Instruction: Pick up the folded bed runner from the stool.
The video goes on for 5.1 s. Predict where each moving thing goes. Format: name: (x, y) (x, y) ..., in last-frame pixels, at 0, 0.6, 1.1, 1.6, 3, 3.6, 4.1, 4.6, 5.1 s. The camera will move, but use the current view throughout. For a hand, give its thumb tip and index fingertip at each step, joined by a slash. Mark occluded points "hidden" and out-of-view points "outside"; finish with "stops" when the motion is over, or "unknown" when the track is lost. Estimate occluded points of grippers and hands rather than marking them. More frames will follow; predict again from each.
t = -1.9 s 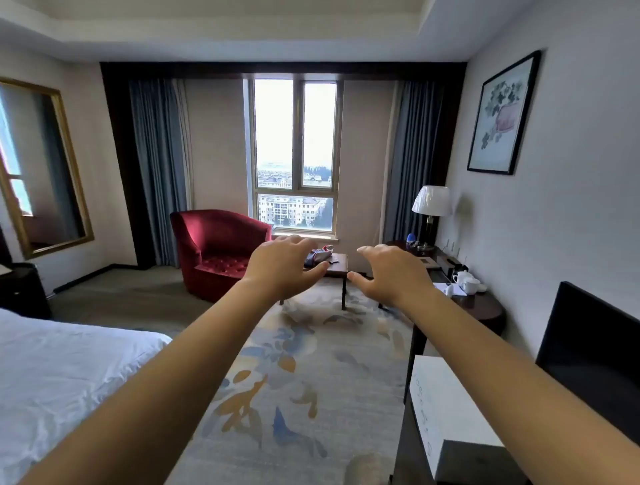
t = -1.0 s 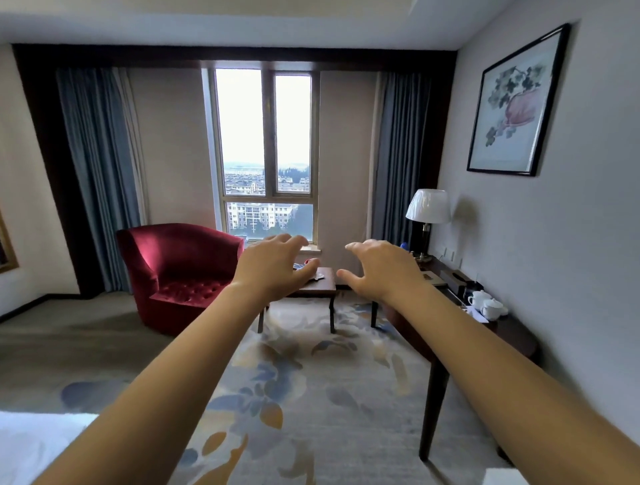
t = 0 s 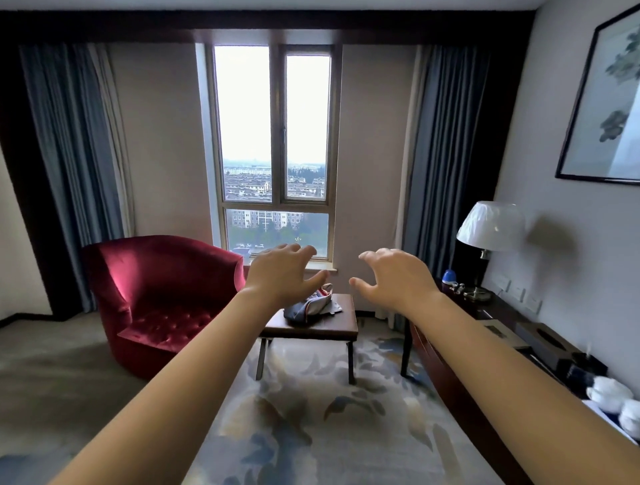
left hand: (326, 269)/(314, 251) (311, 223)/(305, 216) (320, 205)/(315, 199) (320, 200)/(315, 196) (311, 239)/(307, 240) (311, 279)/(304, 282) (315, 304)/(305, 295) (305, 306)/(304, 297) (297, 305)/(297, 297)
right hand: (349, 276)/(360, 252) (324, 223)/(334, 215) (330, 204)/(336, 198) (327, 203)/(333, 199) (316, 240)/(317, 237) (314, 283)/(312, 280) (318, 303)/(307, 294) (311, 304)/(307, 297) (308, 302)/(306, 298)

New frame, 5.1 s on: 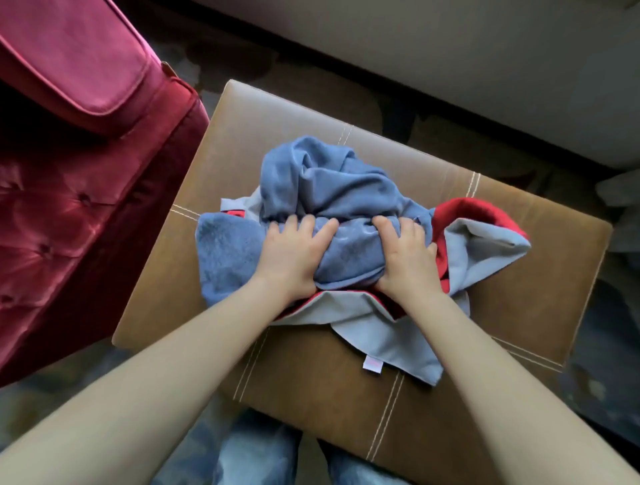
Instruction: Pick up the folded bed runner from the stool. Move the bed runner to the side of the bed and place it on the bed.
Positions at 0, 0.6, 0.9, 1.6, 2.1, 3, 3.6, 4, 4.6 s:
blue, red and grey bed runner: (348, 250) (334, 209) (345, 24) hidden hidden hidden hidden hidden hidden
left hand: (313, 274)/(331, 218) (287, 238)/(303, 184) (248, 52)/outside unknown
right hand: (372, 263)/(377, 221) (387, 230)/(381, 202) (531, 23)/outside unknown

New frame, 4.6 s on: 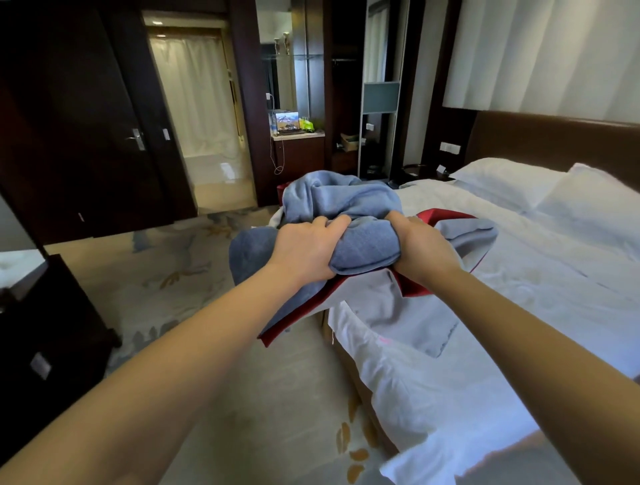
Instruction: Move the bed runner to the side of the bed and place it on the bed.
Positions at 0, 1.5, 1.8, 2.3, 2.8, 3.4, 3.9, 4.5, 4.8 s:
blue, red and grey bed runner: (358, 249) (319, 156) (309, 151) (311, 148) (334, 139) (356, 145) (377, 162) (395, 198) (392, 218)
left hand: (349, 260)/(344, 216) (313, 161)/(311, 140) (303, 154)/(302, 136) (306, 151)/(306, 136) (328, 141)/(330, 128) (351, 146)/(357, 134) (372, 163)/(382, 150) (389, 198)/(400, 189) (386, 218)/(396, 211)
right hand: (382, 245)/(387, 227) (330, 158)/(333, 146) (320, 152)/(323, 141) (320, 150)/(323, 141) (343, 139)/(344, 131) (362, 146)/(365, 139) (383, 163)/(388, 157) (400, 201)/(406, 197) (397, 222)/(401, 219)

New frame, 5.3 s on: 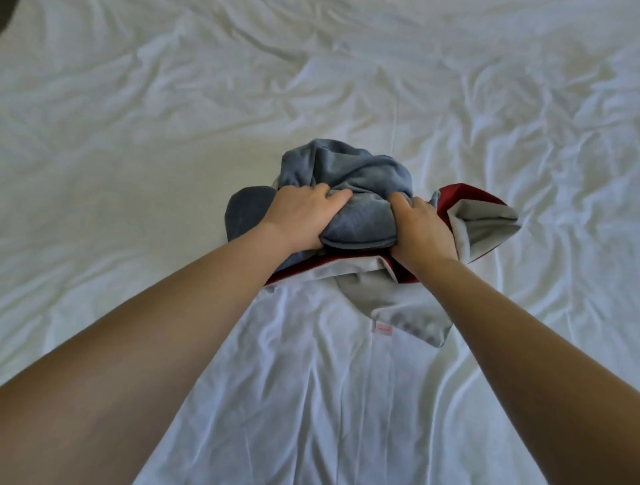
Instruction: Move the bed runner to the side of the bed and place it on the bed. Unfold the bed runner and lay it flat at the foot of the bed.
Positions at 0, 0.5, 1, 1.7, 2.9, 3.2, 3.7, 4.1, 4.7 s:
blue, red and grey bed runner: (358, 223) (359, 227) (365, 226) (367, 233) (323, 301) (320, 293) (326, 299) (323, 285) (340, 298)
left hand: (328, 230)/(347, 184) (333, 227)/(349, 196) (345, 247)/(352, 199) (360, 278)/(360, 287) (172, 424)/(192, 429) (173, 420)/(190, 420) (328, 418)/(337, 386) (393, 374)/(392, 351) (424, 451)/(433, 444)
right hand: (393, 232)/(393, 206) (393, 240)/(393, 218) (394, 257)/(400, 211) (404, 288)/(411, 278) outside (263, 453)/(259, 447) (405, 400)/(393, 374) (446, 353)/(427, 338) (491, 384)/(491, 395)

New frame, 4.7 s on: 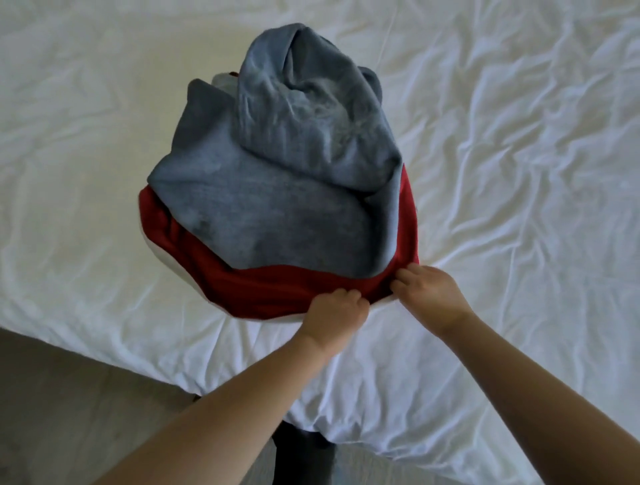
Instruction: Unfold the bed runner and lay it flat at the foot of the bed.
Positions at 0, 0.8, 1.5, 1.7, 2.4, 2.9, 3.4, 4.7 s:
blue, red and grey bed runner: (285, 185) (309, 197) (286, 191) (259, 168) (219, 122) (219, 136) (219, 131) (181, 105)
left hand: (339, 339)/(345, 330) (338, 223)/(354, 212) (290, 127)/(299, 134) (233, 81)/(226, 85) (63, 56)/(79, 60) (230, 113)/(247, 68) (201, 99)/(213, 102) (229, 105)/(238, 113)
right hand: (417, 294)/(411, 299) (445, 244)/(434, 235) (334, 169)/(329, 161) (285, 124)/(279, 119) (92, 86)/(106, 89) (246, 139)/(268, 85) (214, 133)/(217, 118) (311, 169)/(312, 157)

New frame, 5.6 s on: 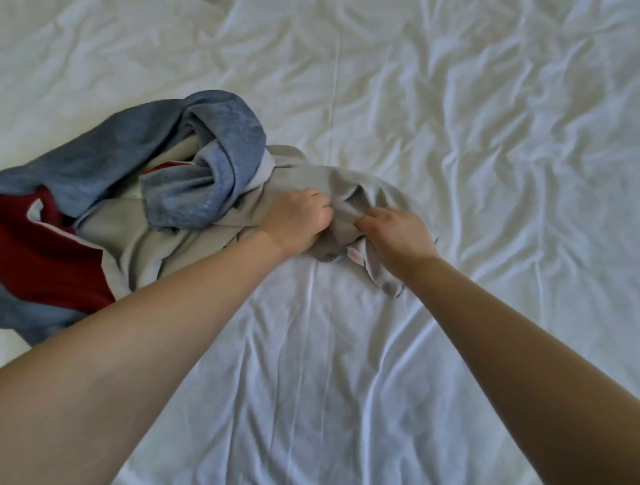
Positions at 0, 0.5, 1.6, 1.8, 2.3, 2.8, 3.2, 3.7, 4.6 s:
blue, red and grey bed runner: (185, 205) (273, 190) (287, 195) (287, 194) (297, 216) (309, 239) (348, 261) (380, 267) (525, 284)
left hand: (307, 224)/(310, 225) (486, 214)/(487, 217) (364, 254)/(366, 260) (353, 274)/(362, 270) (392, 420)/(411, 417) (448, 447)/(455, 441) (554, 239)/(578, 208) (593, 230)/(584, 229) outside
right hand: (370, 230)/(366, 229) (592, 212)/(581, 208) (495, 261)/(486, 253) (491, 271)/(485, 266) (563, 407)/(556, 396) (585, 465)/(589, 453) (639, 270)/outside outside outside

